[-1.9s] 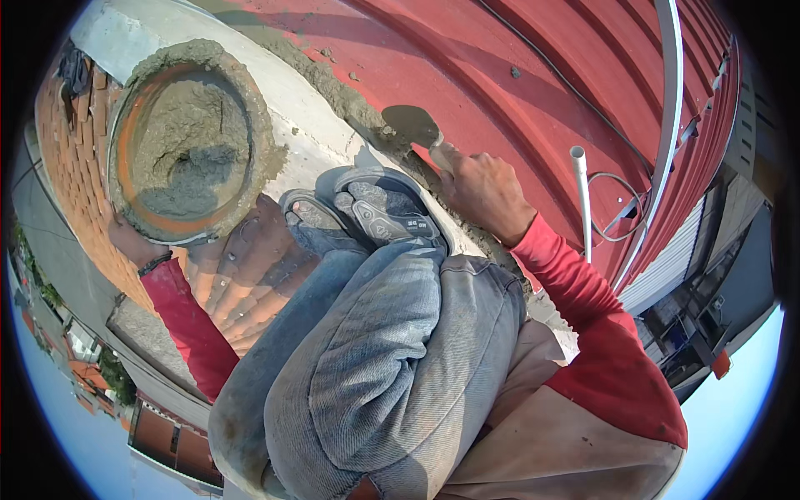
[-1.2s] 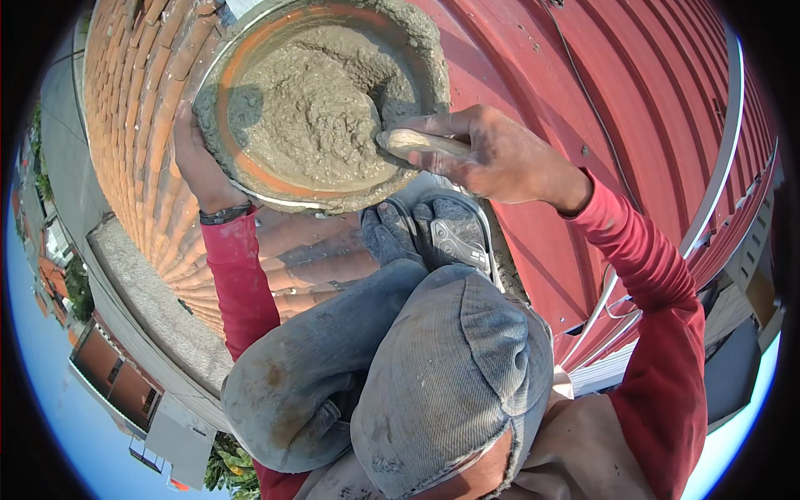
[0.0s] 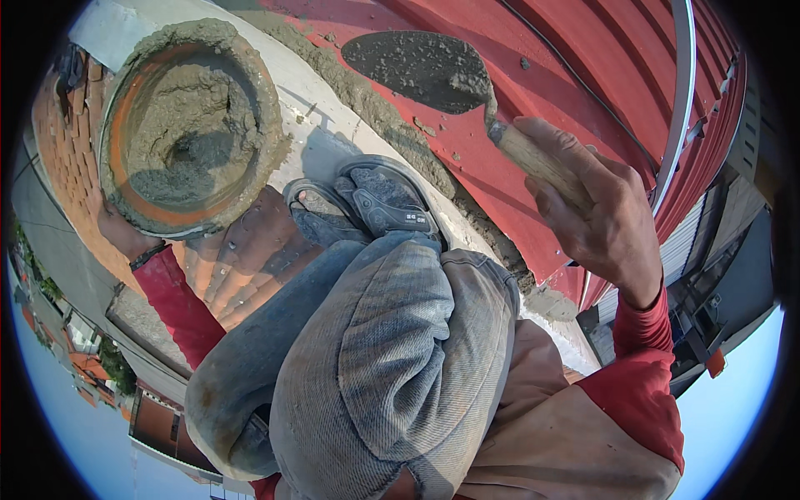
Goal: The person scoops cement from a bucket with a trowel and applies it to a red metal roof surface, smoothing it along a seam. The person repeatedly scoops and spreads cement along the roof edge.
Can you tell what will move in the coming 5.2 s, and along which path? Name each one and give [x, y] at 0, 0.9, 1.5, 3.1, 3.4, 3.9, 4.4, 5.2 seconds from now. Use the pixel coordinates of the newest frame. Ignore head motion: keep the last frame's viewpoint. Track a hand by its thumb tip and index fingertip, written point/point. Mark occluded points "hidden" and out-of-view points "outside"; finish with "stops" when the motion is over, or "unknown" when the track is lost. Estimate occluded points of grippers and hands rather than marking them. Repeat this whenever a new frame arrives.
cement bucket: [188, 132] [198, 121] [179, 119] [176, 126] [176, 120] [203, 118] [206, 113] [182, 112]
wooden-handled trowel: [472, 95] [264, 140] [522, 217] [520, 194] [551, 197] [234, 75] [267, 140] [564, 265]
left hand: [102, 190]/[112, 163] [99, 176]/[115, 153] [106, 175]/[110, 158] [103, 181]/[104, 165] [102, 173]/[102, 158] [104, 165]/[122, 132] [97, 163]/[110, 133] [113, 140]/[123, 120]
right hand: [546, 185]/[530, 121] [331, 156]/[303, 122] [549, 258]/[539, 230] [561, 244]/[560, 202] [580, 254]/[580, 215] [296, 87]/[279, 67] [321, 157]/[316, 133] [582, 298]/[584, 274]

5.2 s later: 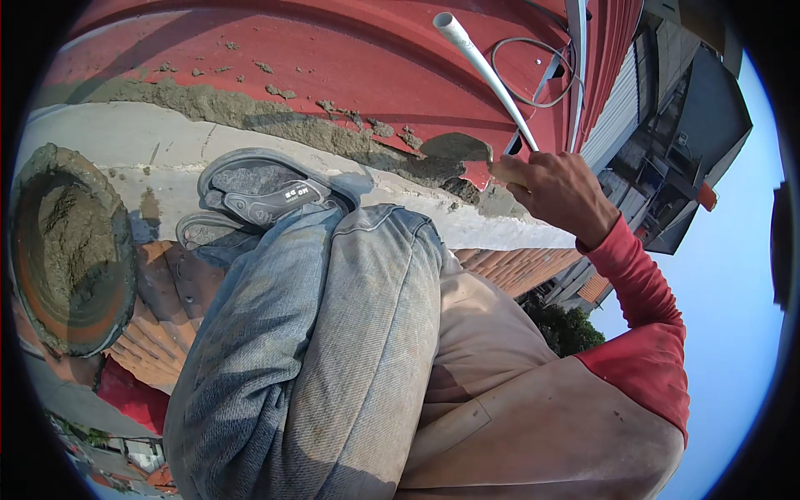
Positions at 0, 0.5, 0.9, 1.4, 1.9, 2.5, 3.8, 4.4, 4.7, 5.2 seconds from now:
cement bucket: [72, 250] [84, 224] [83, 245] [55, 265] [68, 260] [69, 274] [69, 268] [71, 270] [74, 268] [83, 260]
wooden-handled trowel: [480, 157] [47, 195] [99, 245] [175, 182] [496, 180] [487, 143] [443, 127] [455, 141] [410, 120] [308, 50]
left hand: [45, 318]/[42, 295] [43, 338]/[38, 304] [51, 353]/[45, 322] [46, 349]/[41, 323] [47, 338]/[41, 325] [55, 357]/[48, 348] [60, 353]/[52, 348] [64, 352]/[56, 348] [67, 356]/[58, 348] [60, 355]/[51, 337]
right hand: [522, 183]/[509, 156] [95, 154]/[81, 141] [114, 237]/[121, 206] [259, 167]/[235, 133] [535, 203]/[532, 187] [501, 180]/[503, 163] [468, 160]/[468, 145] [477, 179]/[475, 163] [443, 149]/[439, 132] [345, 77]/[346, 63]

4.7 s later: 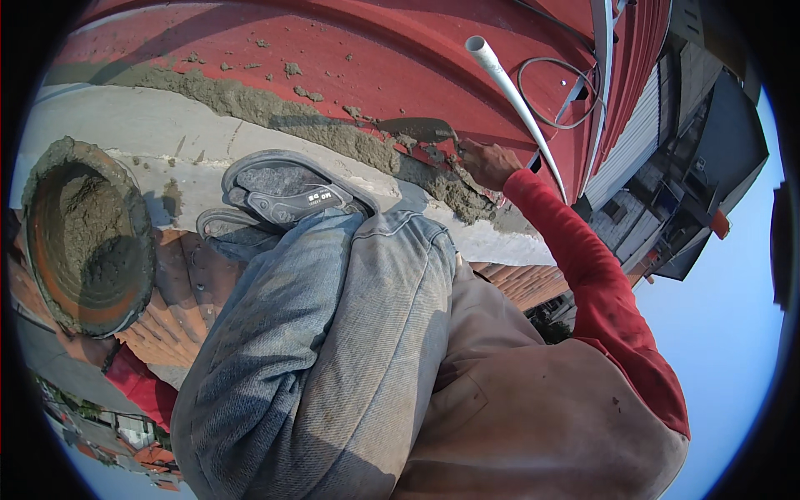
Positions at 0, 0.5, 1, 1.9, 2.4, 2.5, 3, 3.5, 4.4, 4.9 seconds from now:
cement bucket: [88, 237] [99, 232] [101, 231] [101, 209] [108, 208] [107, 214] [119, 236] [131, 247] [175, 250] [175, 249]
wooden-handled trowel: [438, 132] [344, 54] [339, 75] [61, 174] [130, 232] [129, 250] [146, 101] [197, 67] [180, 67] [184, 27]
left hand: [71, 322]/[62, 313] [64, 321]/[57, 302] [70, 326]/[65, 307] [62, 310]/[59, 277] [73, 313]/[70, 283] [73, 320]/[69, 288] [85, 314]/[83, 285] [90, 326]/[88, 302] [127, 337]/[118, 330] [127, 332]/[118, 327]
right hand: [467, 165]/[464, 147] [378, 84]/[380, 70] [379, 93]/[372, 82] [123, 168]/[99, 152] [151, 227]/[139, 216] [158, 238]/[145, 229] [213, 126]/[197, 98] [222, 88]/[225, 69] [184, 60]/[198, 56] [206, 32]/[209, 18]

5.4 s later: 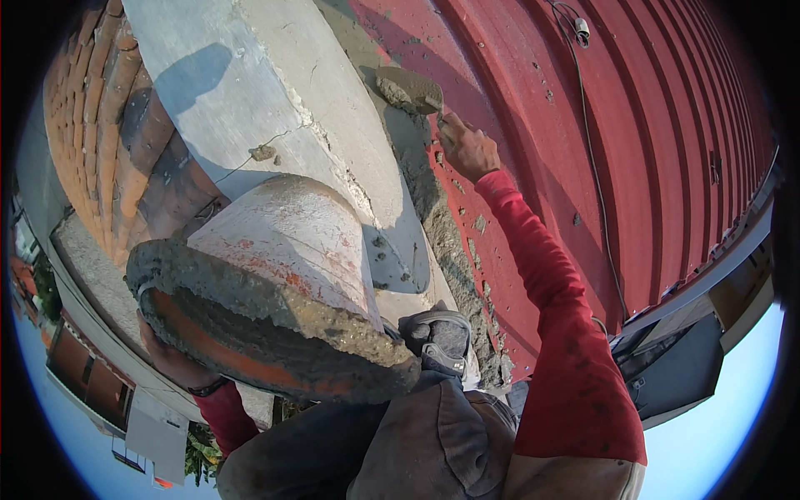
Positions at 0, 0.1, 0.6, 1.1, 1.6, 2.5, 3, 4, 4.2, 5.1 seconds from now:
cement bucket: [278, 290] [278, 292] [271, 287] [266, 293] [260, 289] [262, 285] [254, 270] [239, 266] [241, 260] [220, 246]
wooden-handled trowel: [422, 97] [417, 103] [393, 70] [445, 183] [427, 82] [409, 106] [463, 247] [453, 215] [440, 135] [472, 278]
left hand: [156, 324]/[142, 299] [155, 325]/[141, 301] [156, 321]/[140, 300] [152, 326]/[136, 306] [150, 322]/[136, 298] [144, 322]/[136, 294] [147, 332]/[131, 287] [138, 324]/[124, 285] [142, 318]/[127, 276] [125, 301]/[114, 270]
right hand: [439, 135]/[445, 120] [435, 141]/[443, 123] [409, 68]/[412, 73] [471, 202]/[473, 192] [438, 108]/[445, 97] [433, 109]/[433, 112] [482, 264]/[483, 256] [472, 253]/[479, 235] [456, 169]/[459, 159] [491, 298]/[490, 290]

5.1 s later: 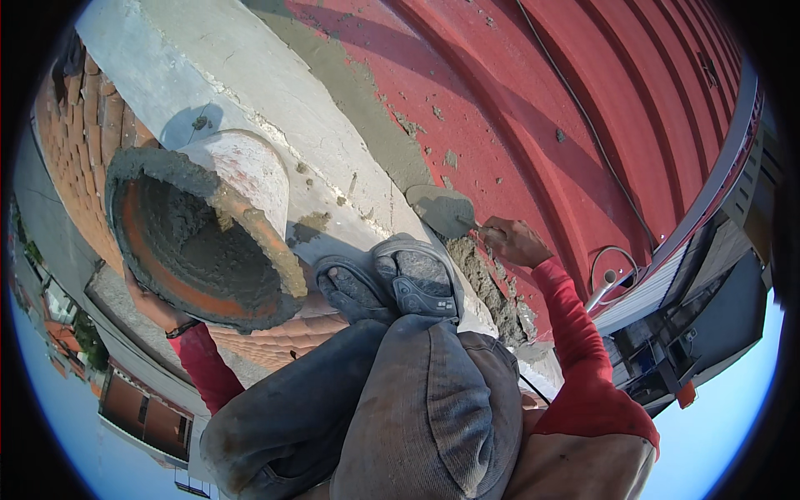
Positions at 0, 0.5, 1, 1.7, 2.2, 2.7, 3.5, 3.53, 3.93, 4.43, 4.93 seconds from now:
cement bucket: [208, 227] [203, 225] [188, 216] [196, 214] [193, 213] [210, 223] [190, 219] [187, 222] [203, 222] [196, 220] [179, 207]
wooden-handled trowel: [455, 216] [383, 77] [453, 182] [410, 155] [482, 264] [333, 56] [468, 231] [467, 214] [384, 55] [432, 130] [475, 214]
left hand: [129, 282]/[122, 262] [131, 275]/[121, 254] [131, 271]/[119, 248] [126, 261]/[127, 234] [124, 261]/[128, 234] [132, 267]/[130, 244] [129, 272]/[119, 252] [129, 274]/[118, 254] [131, 270]/[123, 249] [134, 269]/[121, 251] [129, 262]/[121, 238]
right hand: [479, 233]/[479, 227] [409, 104]/[413, 94] [478, 216]/[479, 198] [428, 159]/[432, 163] [507, 283]/[507, 273] [348, 60]/[359, 65] [489, 239]/[490, 230] [490, 232]/[491, 221] [390, 74]/[399, 68] [453, 162]/[455, 149] [482, 260]/[491, 241]

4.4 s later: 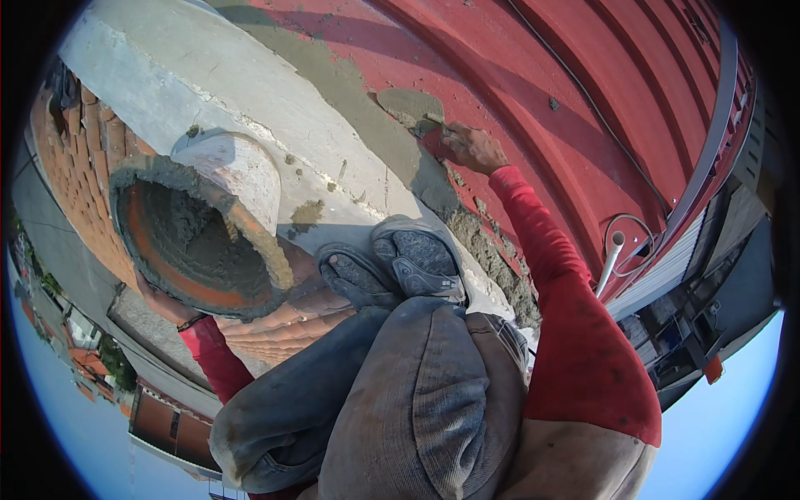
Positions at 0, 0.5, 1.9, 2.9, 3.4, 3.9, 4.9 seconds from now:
cement bucket: [202, 225] [186, 215] [192, 213] [178, 211] [179, 211] [197, 214] [199, 207]
wooden-handled trowel: [422, 114] [473, 191] [394, 114] [460, 170] [474, 222] [376, 90] [383, 109]
left hand: [146, 277]/[133, 260] [142, 270]/[133, 249] [138, 261]/[140, 235] [135, 262]/[136, 238] [134, 263]/[137, 238] [141, 263]/[146, 236] [142, 260]/[144, 235]
right hand: [447, 143]/[448, 130] [486, 237]/[493, 217] [411, 125]/[421, 126] [488, 193]/[485, 190] [500, 236]/[497, 243] [396, 107]/[402, 110] [405, 129]/[408, 119]

